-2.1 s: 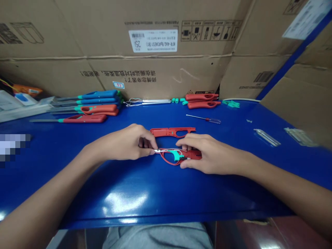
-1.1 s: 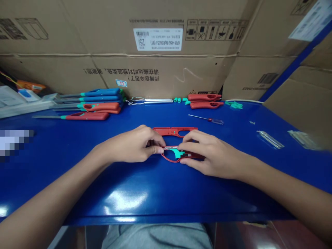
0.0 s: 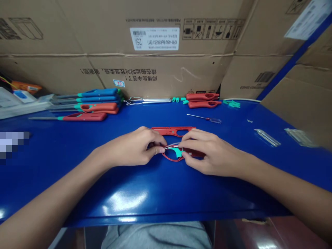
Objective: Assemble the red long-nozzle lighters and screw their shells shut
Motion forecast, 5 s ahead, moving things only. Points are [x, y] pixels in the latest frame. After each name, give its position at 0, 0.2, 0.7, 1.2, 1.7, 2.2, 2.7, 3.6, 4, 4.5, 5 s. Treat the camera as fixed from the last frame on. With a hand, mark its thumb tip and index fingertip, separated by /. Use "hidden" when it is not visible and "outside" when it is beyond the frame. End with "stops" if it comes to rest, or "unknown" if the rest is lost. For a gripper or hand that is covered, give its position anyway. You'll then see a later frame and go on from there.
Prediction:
right hand: [186, 152]/[177, 152] [182, 160]/[175, 152] [181, 159]/[175, 152] [180, 155]/[172, 150] [179, 153]/[172, 148] [180, 153]/[173, 148] [180, 154]/[172, 148] [180, 155]/[170, 150] [180, 156]/[170, 149] [194, 128]/[191, 128] [207, 118]/[204, 122]

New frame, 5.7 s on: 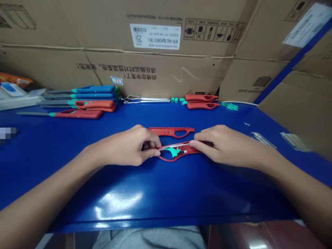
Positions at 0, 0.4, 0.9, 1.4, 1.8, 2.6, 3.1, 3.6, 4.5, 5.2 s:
small screwdriver with translucent red handle: [191, 143] [191, 144] [190, 146] [193, 142] [192, 139] [188, 146] [189, 147] [193, 145] [194, 139] [182, 149]
left hand: [159, 153]/[161, 154] [160, 154]/[160, 154] [160, 155]/[160, 155] [159, 154]/[159, 155] [159, 154]/[160, 155] [160, 155]/[160, 156] [164, 155]/[165, 159] [162, 153]/[164, 156] [158, 156]/[163, 158] [159, 155]/[162, 158]
right hand: [192, 144]/[202, 153] [190, 142]/[200, 152] [188, 144]/[198, 155] [190, 143]/[208, 153] [190, 138]/[208, 149] [185, 145]/[198, 155] [184, 147]/[207, 157] [189, 145]/[204, 152] [188, 144]/[200, 150] [179, 151]/[179, 156]

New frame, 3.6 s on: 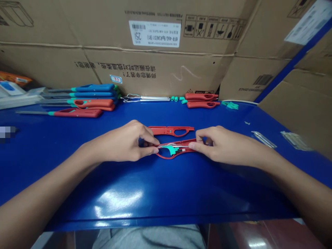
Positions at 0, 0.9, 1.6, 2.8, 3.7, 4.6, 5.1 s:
open red lighter body with green trigger and metal nozzle: [172, 149] [170, 155] [171, 156] [163, 150] [165, 150] [154, 158] [154, 156]
small screwdriver with translucent red handle: [193, 144] [193, 138] [181, 148] [200, 121] [198, 123] stops
clear lighter fuel tank: [264, 140] [264, 140] [264, 140] [264, 140] [274, 140] [183, 144] [182, 146]
left hand: [161, 152]/[163, 155] [157, 155]/[162, 157] [158, 153]/[161, 157] [141, 147]/[143, 150] [169, 163]/[171, 148] [158, 160]/[159, 155] [154, 158]/[162, 160]
right hand: [189, 144]/[204, 151] [187, 143]/[200, 149] [179, 150]/[178, 155] [197, 120]/[195, 126] [251, 136]/[263, 137] [179, 143]/[179, 143] [180, 150]/[174, 148]

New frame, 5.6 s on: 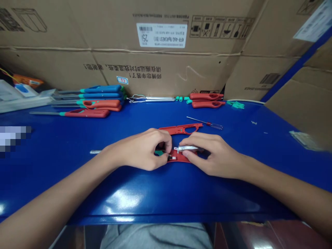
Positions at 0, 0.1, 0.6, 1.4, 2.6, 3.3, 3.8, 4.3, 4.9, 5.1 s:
clear lighter fuel tank: [190, 148] [189, 148] [189, 148] [185, 151] [184, 151] [186, 152] [185, 152] [184, 153] stops
right hand: [186, 152]/[180, 148] [185, 152]/[180, 150] [185, 149]/[176, 149] [183, 153]/[177, 156] [181, 154]/[176, 151] [182, 155]/[176, 153] [182, 156]/[176, 154] stops

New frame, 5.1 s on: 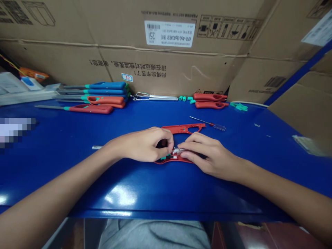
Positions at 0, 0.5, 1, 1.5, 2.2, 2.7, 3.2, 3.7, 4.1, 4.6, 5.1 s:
left hand: [166, 152]/[169, 155] [169, 152]/[169, 155] [169, 152]/[169, 155] [169, 152]/[170, 155] [174, 159]/[172, 153] [173, 157]/[172, 151] [166, 154]/[171, 158] [166, 156]/[171, 160] [168, 165]/[171, 158] stops
right hand: [183, 155]/[177, 153] [183, 155]/[177, 154] [183, 155]/[177, 154] [182, 155]/[177, 155] [181, 156]/[176, 154] [182, 153]/[177, 154] [180, 156]/[176, 155] [184, 161]/[177, 157] [185, 164]/[180, 159] [186, 165]/[180, 164] [198, 155]/[186, 153]

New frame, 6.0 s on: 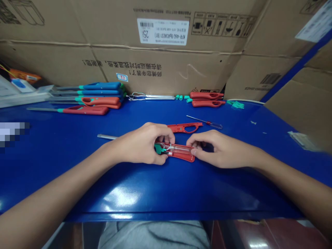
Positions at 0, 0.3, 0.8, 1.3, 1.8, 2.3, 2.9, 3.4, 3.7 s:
open red lighter body with green trigger and metal nozzle: [160, 148] [161, 146] [161, 144] [161, 144] [160, 142] [161, 137] stops
clear lighter fuel tank: [181, 149] [181, 146] [182, 143] [181, 142] [180, 141] [180, 138] stops
left hand: [164, 155]/[170, 149] [165, 149]/[172, 144] [166, 147]/[174, 142] [168, 144]/[174, 142] [168, 140]/[169, 141] [167, 137]/[166, 142] [167, 136]/[165, 139] [169, 143]/[166, 137] [169, 142]/[166, 137]
right hand: [191, 152]/[189, 154] [192, 148]/[189, 150] [193, 146]/[190, 146] [192, 145]/[189, 145] [191, 144]/[187, 145] [188, 143]/[187, 144] [189, 142]/[186, 143] stops

